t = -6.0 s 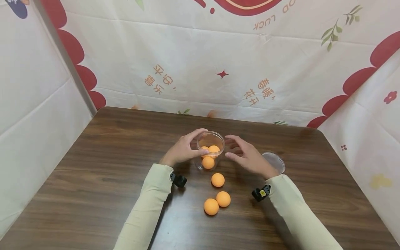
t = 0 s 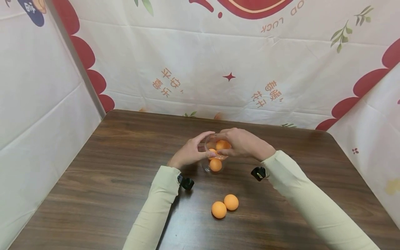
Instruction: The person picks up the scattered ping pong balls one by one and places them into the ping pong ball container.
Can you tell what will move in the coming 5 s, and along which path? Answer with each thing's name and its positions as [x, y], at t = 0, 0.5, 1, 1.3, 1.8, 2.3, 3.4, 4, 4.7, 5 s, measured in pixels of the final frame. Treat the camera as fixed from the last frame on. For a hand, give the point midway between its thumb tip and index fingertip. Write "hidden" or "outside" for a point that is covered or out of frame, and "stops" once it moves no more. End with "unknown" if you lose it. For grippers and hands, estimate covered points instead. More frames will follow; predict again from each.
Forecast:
orange ping pong ball: [223, 146] [211, 156] stops
orange ping pong ball: [231, 202] [231, 202] [231, 202] [231, 202] [231, 202] [232, 202] [237, 181] [238, 152] [226, 147] [225, 147]
right hand: [221, 148] [222, 147] [232, 152] [234, 159] [235, 188] [232, 202] [237, 185] [237, 157] [225, 150] [225, 150]

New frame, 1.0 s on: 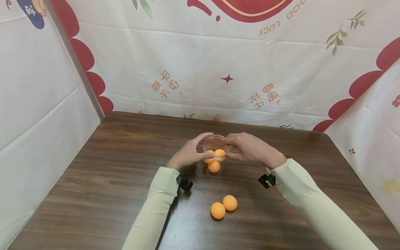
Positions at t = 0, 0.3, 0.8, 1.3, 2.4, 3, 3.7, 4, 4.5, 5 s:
orange ping pong ball: [229, 203] [229, 203] [229, 203] [230, 202] [236, 182] [236, 153] [224, 147] [224, 148] [220, 157] [220, 157]
right hand: [230, 153] [233, 160] [233, 189] [231, 202] [235, 185] [235, 157] [223, 150] [223, 151] stops

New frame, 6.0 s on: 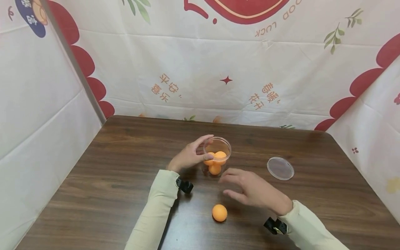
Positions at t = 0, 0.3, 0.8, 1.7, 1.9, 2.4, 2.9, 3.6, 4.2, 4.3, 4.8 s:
orange ping pong ball: [219, 212] [219, 212] [222, 216] [232, 178] [232, 173] [230, 156] [223, 148] [222, 148] [222, 147] [222, 146] [214, 148]
right hand: [228, 188] [224, 207] [220, 223] [229, 184] [229, 178] [229, 160] [221, 153] [219, 151] [223, 150] [224, 149] [226, 148]

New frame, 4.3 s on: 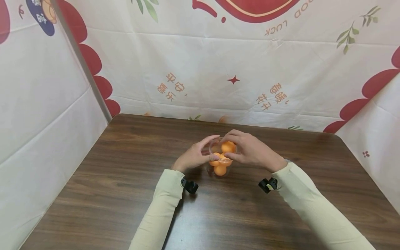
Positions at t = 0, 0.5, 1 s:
orange ping pong ball: [229, 147] [220, 149] [220, 149]

